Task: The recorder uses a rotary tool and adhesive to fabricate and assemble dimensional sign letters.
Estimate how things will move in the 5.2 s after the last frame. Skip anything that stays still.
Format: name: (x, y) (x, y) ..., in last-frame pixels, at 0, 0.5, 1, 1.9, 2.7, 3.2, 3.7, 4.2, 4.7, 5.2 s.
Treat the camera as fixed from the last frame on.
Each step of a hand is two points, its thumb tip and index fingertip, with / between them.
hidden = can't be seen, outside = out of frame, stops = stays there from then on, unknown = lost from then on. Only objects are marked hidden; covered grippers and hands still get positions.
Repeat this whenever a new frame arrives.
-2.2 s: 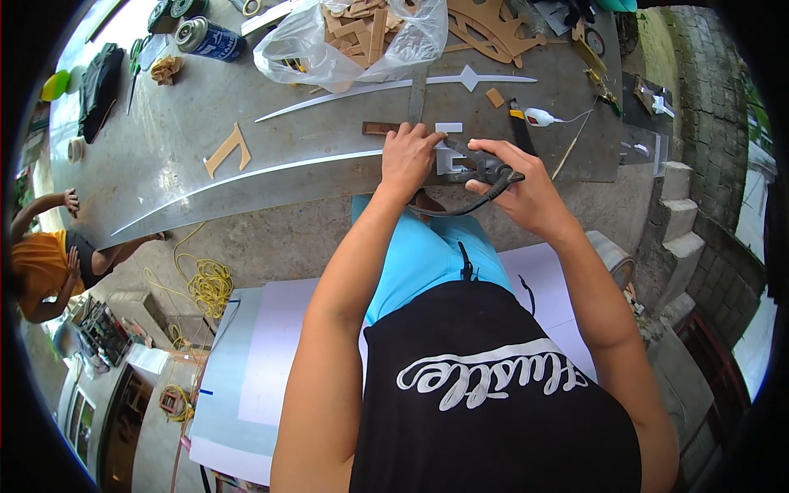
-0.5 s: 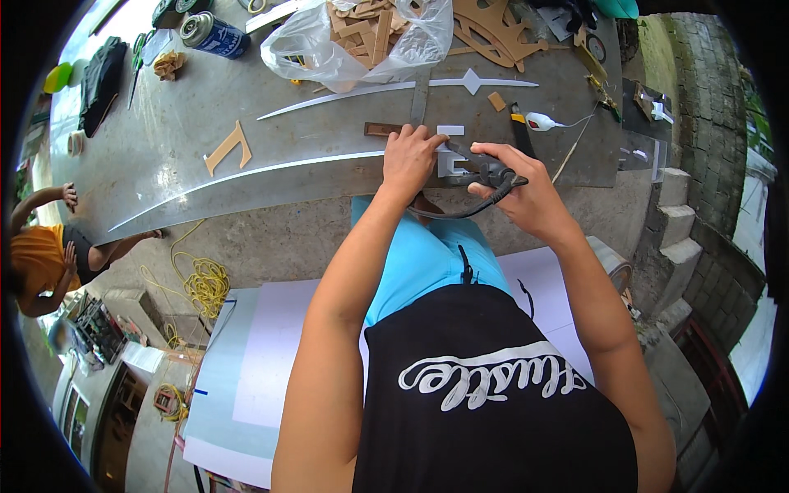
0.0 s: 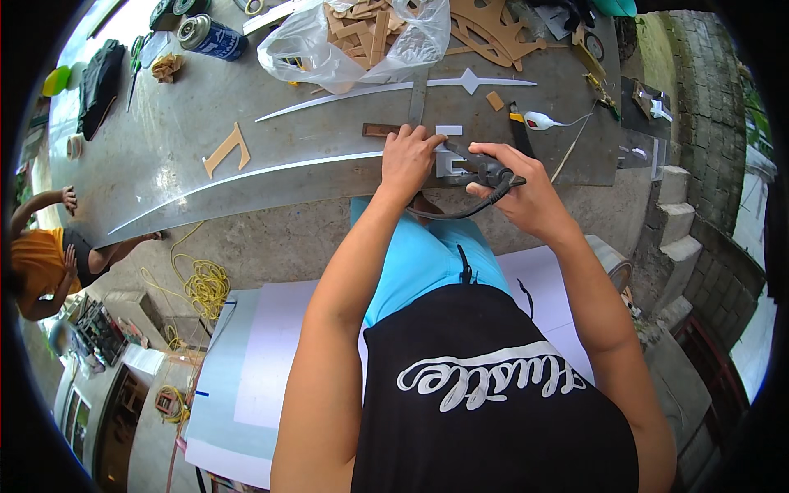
black hair straightener: (486, 171) (486, 171) (486, 171) (486, 170) (486, 170) (485, 169) (486, 171) (483, 167) (482, 165) (483, 154)
white letter E: (446, 153) (446, 152) (446, 152) (446, 152) (446, 153) (445, 153) (445, 153) (443, 152) (459, 148) (455, 138)
long white plastic strip: (250, 174) (250, 174) (251, 174) (250, 176) (249, 174) (248, 174) (248, 175) (244, 177) (238, 169) (233, 166)
left hand: (432, 153)/(442, 139) (431, 154)/(442, 137) (431, 153)/(443, 137) (431, 153)/(443, 138) (432, 153)/(443, 138) (431, 153)/(441, 138) (431, 153)/(441, 138) (429, 151)/(440, 137) (445, 144)/(450, 137) (443, 138)/(449, 131)
right hand: (470, 192)/(473, 148) (471, 191)/(473, 148) (470, 191)/(474, 147) (470, 190)/(474, 148) (481, 192)/(476, 148) (477, 192)/(475, 149) (470, 192)/(475, 148) (470, 189)/(473, 147) (481, 178)/(486, 144) (482, 169)/(482, 137)

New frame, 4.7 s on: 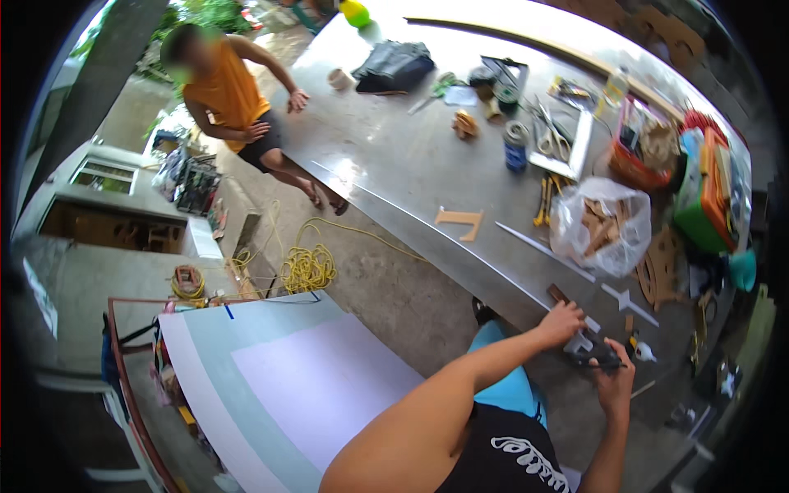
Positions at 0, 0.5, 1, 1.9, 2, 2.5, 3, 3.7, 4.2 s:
long white plastic strip: (438, 230) (435, 225) (435, 225) (432, 222) (432, 223) (434, 230) (452, 243) stops

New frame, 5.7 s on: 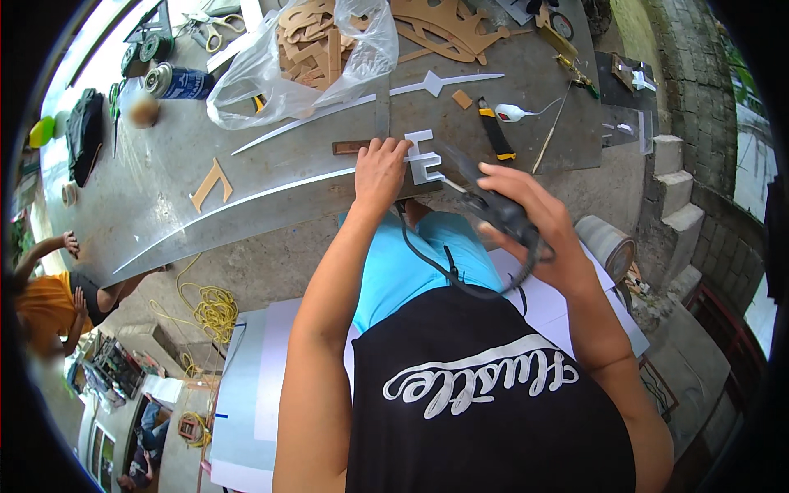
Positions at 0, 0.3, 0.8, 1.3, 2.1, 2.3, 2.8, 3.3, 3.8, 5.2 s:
black hair straightener: (491, 205) (557, 197) (552, 138) stops
long white plastic strip: (237, 202) (235, 205) (232, 201) (234, 197) (246, 241) (247, 237) (241, 221) (241, 201) (245, 190) (247, 209)
left hand: (400, 164)/(410, 141) (394, 165)/(411, 142) (391, 163)/(399, 153) (392, 162)/(402, 153) (392, 179)/(405, 166) (392, 178)/(405, 166) (387, 178)/(404, 164) (391, 171)/(405, 160) (393, 165)/(408, 153) (403, 175)/(407, 170)
right hand: (481, 231)/(485, 184) (555, 226)/(553, 193) (550, 168)/(535, 146) (495, 184)/(506, 157) (432, 179)/(438, 150) (433, 177)/(437, 149) (437, 175)/(436, 146) (440, 172)/(434, 142) (443, 169)/(433, 142) (433, 169)/(426, 144)

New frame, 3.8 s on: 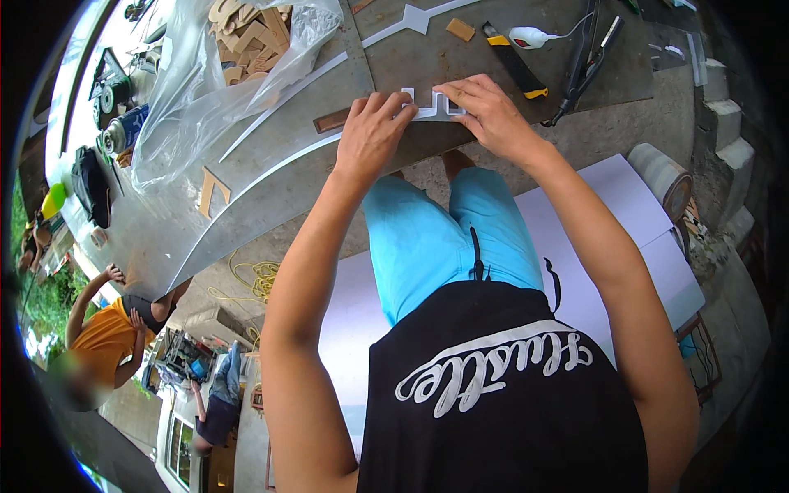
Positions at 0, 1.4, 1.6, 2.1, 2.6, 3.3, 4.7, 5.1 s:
long white plastic strip: (239, 196) (249, 212) (247, 209) (244, 214) (244, 212) (256, 205) (253, 207) (248, 207)
left hand: (397, 123)/(412, 105) (413, 131)/(415, 125) (411, 129)/(413, 123) (414, 129)/(414, 120) (422, 127)/(418, 124) stops
right hand: (458, 117)/(438, 88) (448, 117)/(430, 91) (449, 118)/(427, 89) (449, 117)/(432, 96) (448, 118)/(430, 95) (453, 117)/(439, 92) (458, 124)/(438, 85) (475, 76)/(466, 47)

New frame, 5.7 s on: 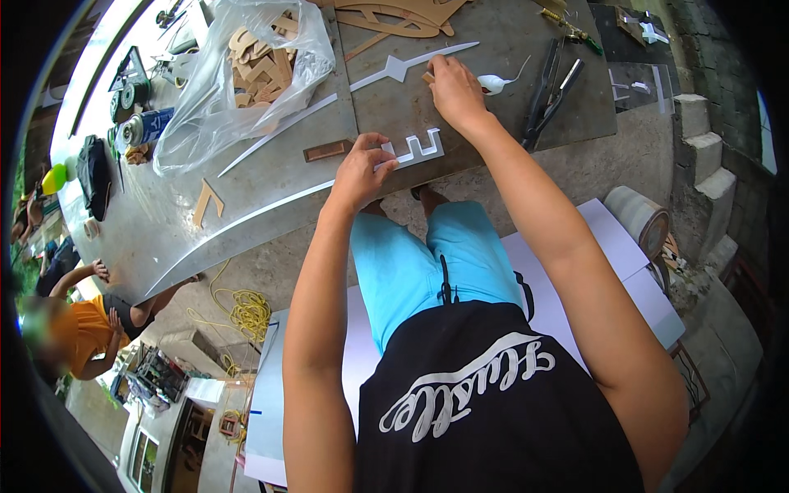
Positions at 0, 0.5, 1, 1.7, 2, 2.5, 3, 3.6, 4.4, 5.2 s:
small brown rectangular piece: (428, 78) (424, 166) (420, 164) hidden hidden hidden hidden hidden hidden hidden
right hand: (432, 81)/(433, 66) (426, 171)/(430, 164) (426, 164)/(424, 157) (418, 158)/(413, 137) (416, 162)/(407, 141) (416, 159)/(407, 141) (419, 155)/(409, 139) (418, 157)/(406, 140) (416, 156)/(405, 139) (423, 150)/(415, 135)

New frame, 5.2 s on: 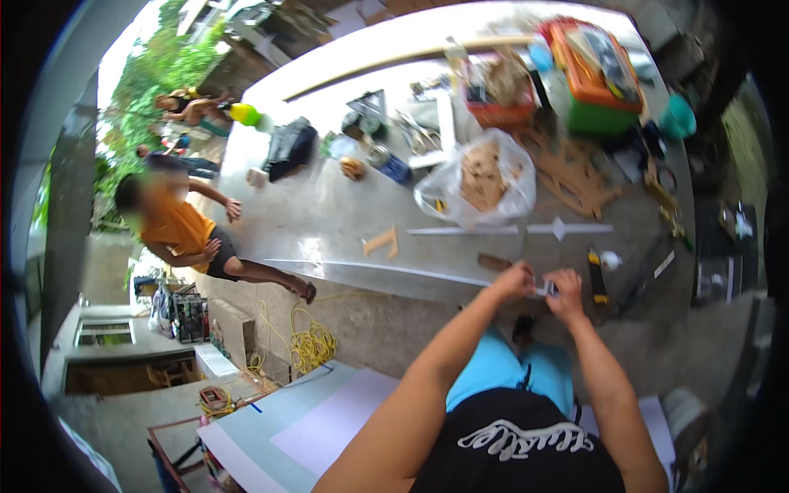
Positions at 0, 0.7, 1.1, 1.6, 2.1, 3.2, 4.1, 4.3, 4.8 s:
long white plastic strip: (376, 266) (382, 265) (382, 266) (381, 264) (378, 268) (393, 267) stops

